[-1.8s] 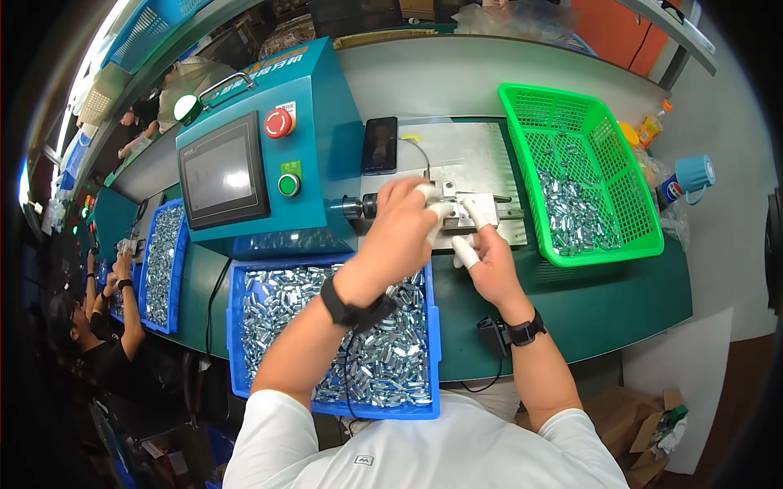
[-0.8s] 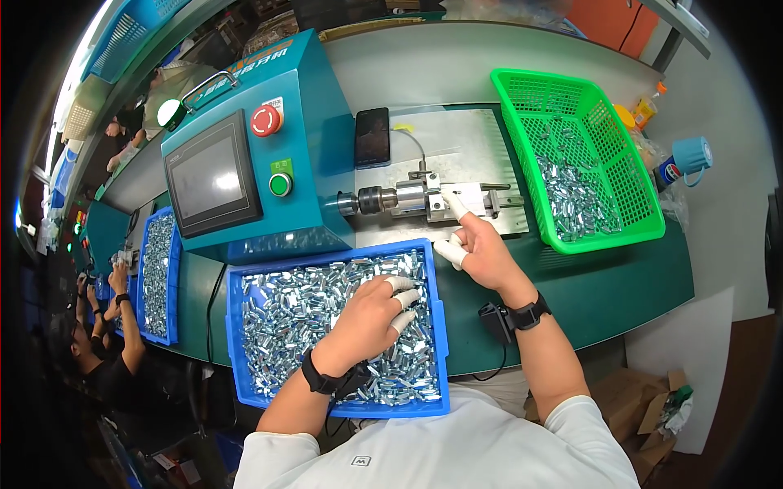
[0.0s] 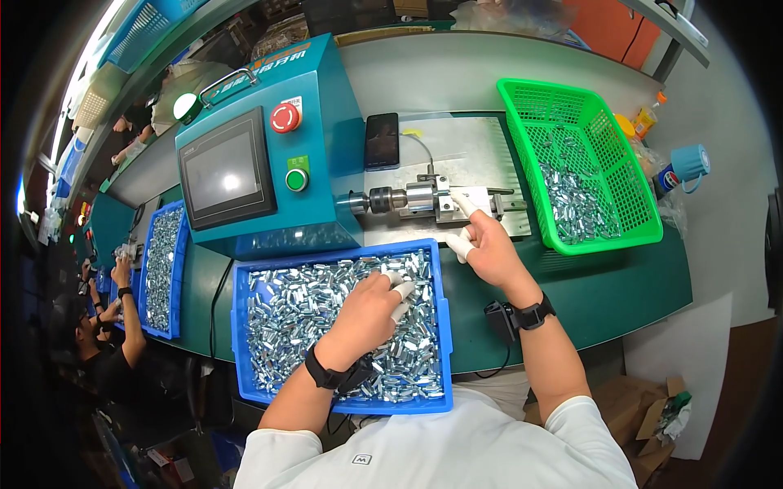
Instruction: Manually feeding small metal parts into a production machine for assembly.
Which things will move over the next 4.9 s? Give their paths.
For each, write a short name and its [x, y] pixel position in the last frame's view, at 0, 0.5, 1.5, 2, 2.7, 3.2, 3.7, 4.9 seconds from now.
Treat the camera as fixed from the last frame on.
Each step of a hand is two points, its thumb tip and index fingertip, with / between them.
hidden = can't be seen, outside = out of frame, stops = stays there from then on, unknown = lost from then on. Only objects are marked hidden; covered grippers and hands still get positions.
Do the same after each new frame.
small shiny metal part: hidden hidden hidden hidden [405, 242] [432, 231] [454, 194] hidden
left hand: [403, 309]/[411, 288] [394, 306]/[406, 286] [392, 307]/[407, 288] [393, 287]/[401, 269] [402, 259]/[407, 237] [425, 242]/[430, 227] [442, 200]/[455, 188] [410, 301]/[420, 283]
right hand: [447, 242]/[451, 194] [451, 228]/[452, 188] [492, 213]/[511, 178] [489, 220]/[505, 185] [483, 221]/[499, 186] [482, 222]/[496, 186] [480, 222]/[491, 188] [447, 240]/[448, 194]

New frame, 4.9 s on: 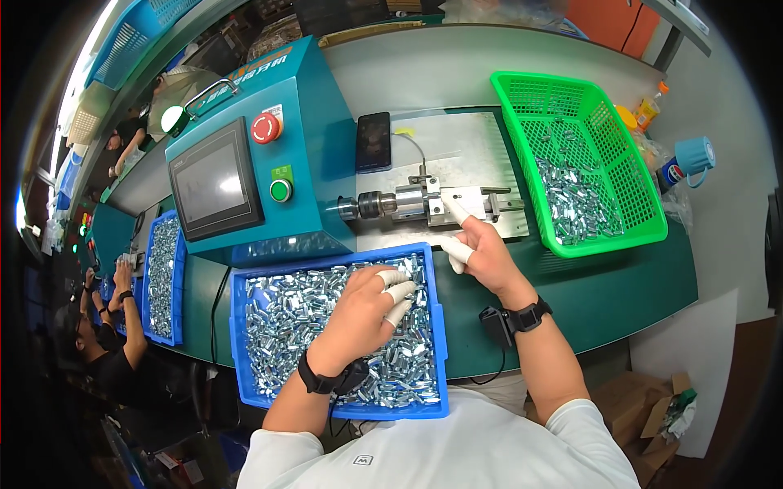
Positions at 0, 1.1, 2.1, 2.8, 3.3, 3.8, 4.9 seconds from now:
left hand: [404, 307]/[413, 288] [413, 323]/[421, 301] [410, 322]/[415, 307] [397, 322]/[413, 305] [379, 310]/[391, 300] [387, 288]/[393, 269] [429, 213]/[445, 194]
right hand: [440, 243]/[441, 195] [448, 240]/[445, 197] [479, 193]/[492, 154] [485, 219]/[503, 182] [481, 222]/[498, 184] [477, 225]/[493, 184] [448, 233]/[450, 193]

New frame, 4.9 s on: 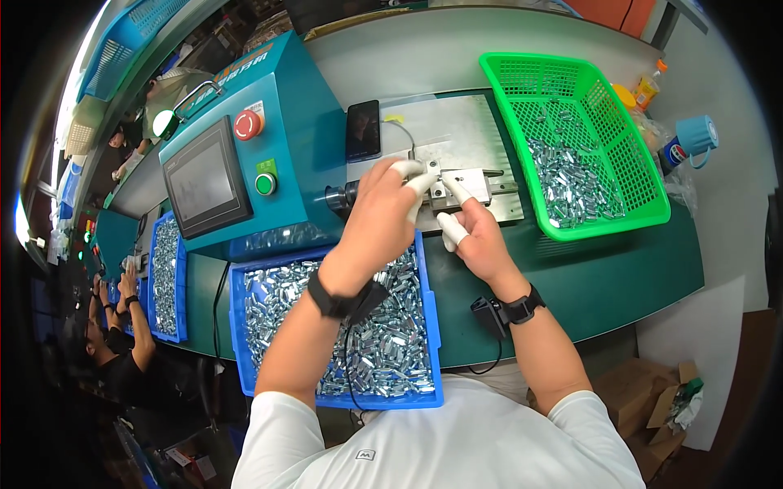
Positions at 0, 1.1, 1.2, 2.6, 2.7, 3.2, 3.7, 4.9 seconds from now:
left hand: [419, 199]/[434, 179] [398, 302]/[404, 281] [398, 302]/[405, 281] [401, 305]/[412, 288] [399, 303]/[411, 287] [399, 305]/[409, 291] [394, 291]/[400, 278] [415, 190]/[428, 178]
right hand: [441, 219]/[442, 178] [434, 246]/[430, 186] [434, 245]/[430, 185] [450, 193]/[450, 153] [485, 178]/[502, 138] [470, 200]/[490, 159] [468, 205]/[483, 166] [436, 217]/[440, 177]

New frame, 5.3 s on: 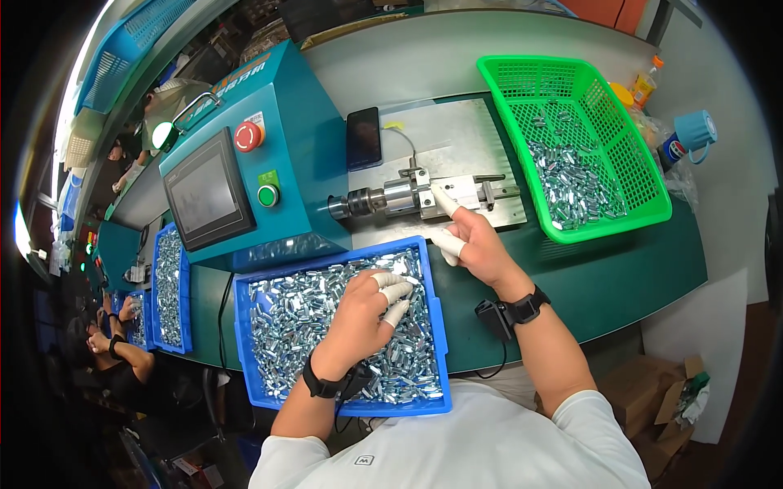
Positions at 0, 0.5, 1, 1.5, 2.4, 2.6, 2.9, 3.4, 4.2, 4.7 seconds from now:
small shiny metal part: hidden hidden hidden hidden hidden hidden [393, 279] [396, 243] hidden hidden
left hand: [404, 305]/[411, 287] [406, 309]/[412, 289] [404, 307]/[409, 289] [395, 301]/[397, 284] [394, 301]/[399, 284] [387, 297]/[396, 280] [381, 295]/[393, 278] [396, 258]/[394, 230] [417, 190]/[432, 179] [404, 244]/[418, 227]
right hand: [430, 238]/[430, 188] [431, 245]/[431, 190] [432, 244]/[429, 190] [451, 216]/[450, 181] [498, 184]/[521, 140] [483, 197]/[508, 152] [477, 207]/[497, 166] [469, 212]/[486, 169] [459, 218]/[467, 179] [445, 227]/[444, 187]

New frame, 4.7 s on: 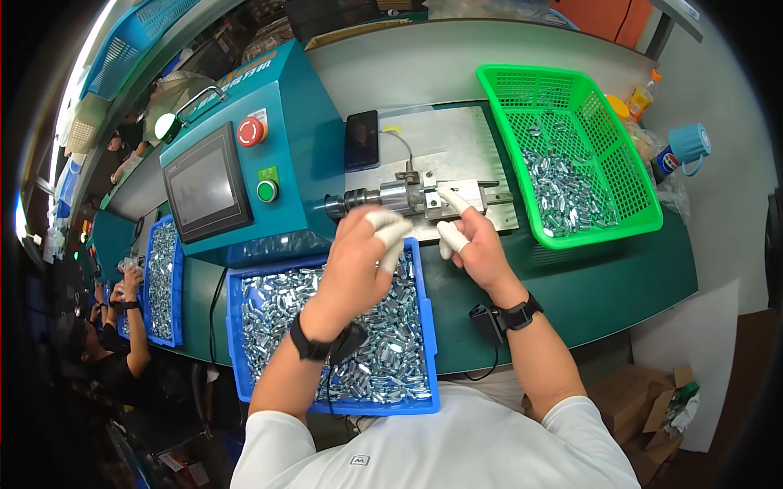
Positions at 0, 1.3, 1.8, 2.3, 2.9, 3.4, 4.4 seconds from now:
left hand: [397, 245]/[411, 228] [393, 309]/[398, 292] [374, 303]/[374, 279] [358, 297]/[345, 268] [395, 305]/[396, 274] [386, 311]/[393, 282] [377, 294]/[378, 276]
right hand: [437, 229]/[438, 190] [424, 243]/[427, 192] [427, 239]/[427, 192] [445, 219]/[448, 185] [429, 217]/[425, 179] [476, 200]/[493, 158] [468, 212]/[481, 175]

